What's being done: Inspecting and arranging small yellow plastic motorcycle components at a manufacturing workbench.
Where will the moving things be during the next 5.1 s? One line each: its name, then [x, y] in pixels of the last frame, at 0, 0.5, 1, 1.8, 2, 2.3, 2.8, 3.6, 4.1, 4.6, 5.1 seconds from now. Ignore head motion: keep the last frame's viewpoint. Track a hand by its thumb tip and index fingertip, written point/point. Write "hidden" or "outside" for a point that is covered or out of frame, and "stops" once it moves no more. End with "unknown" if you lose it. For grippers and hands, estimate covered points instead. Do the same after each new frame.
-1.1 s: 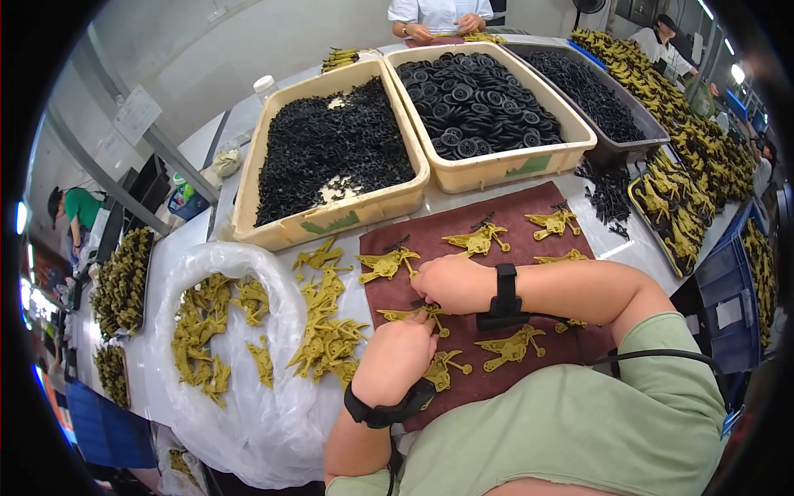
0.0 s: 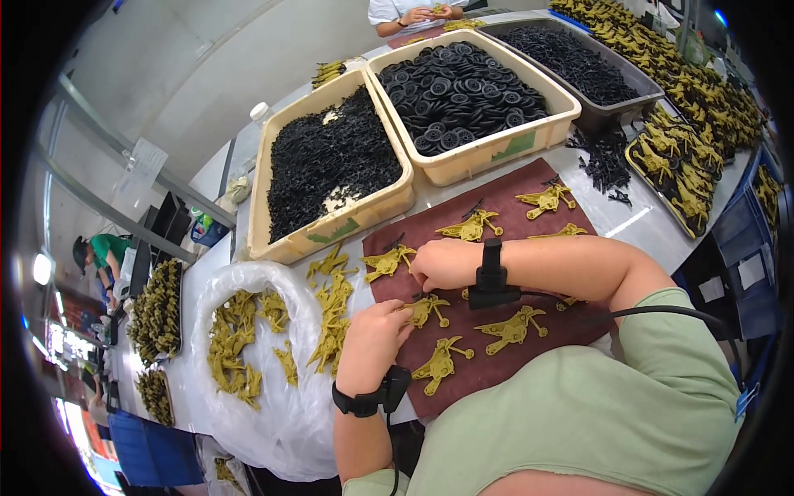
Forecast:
small black plastic handlebar piece: hidden hidden hidden [597, 150] [568, 178] [508, 230] [490, 254] stops
small black plastic handlebar piece: hidden hidden hidden hidden hidden hidden hidden hidden [610, 195] [596, 195] [580, 214]
left hand: [409, 332]/[411, 316] [402, 329]/[403, 313] [457, 311]/[457, 292] [486, 313]/[487, 287] [489, 312]/[488, 285] [493, 311]/[492, 281] [498, 313]/[499, 280] [497, 311]/[496, 280] [532, 287]/[532, 266] [557, 283]/[560, 256] [554, 279]/[559, 256]
right hand: [430, 291]/[429, 284] [558, 181]/[555, 179] [602, 185]/[588, 181] [595, 159]/[589, 162] [575, 183]/[558, 176] [517, 226]/[502, 221] [502, 249]/[496, 246] [503, 250]/[495, 249] [620, 202]/[615, 193] [600, 195]/[598, 192] [585, 218]/[582, 212]

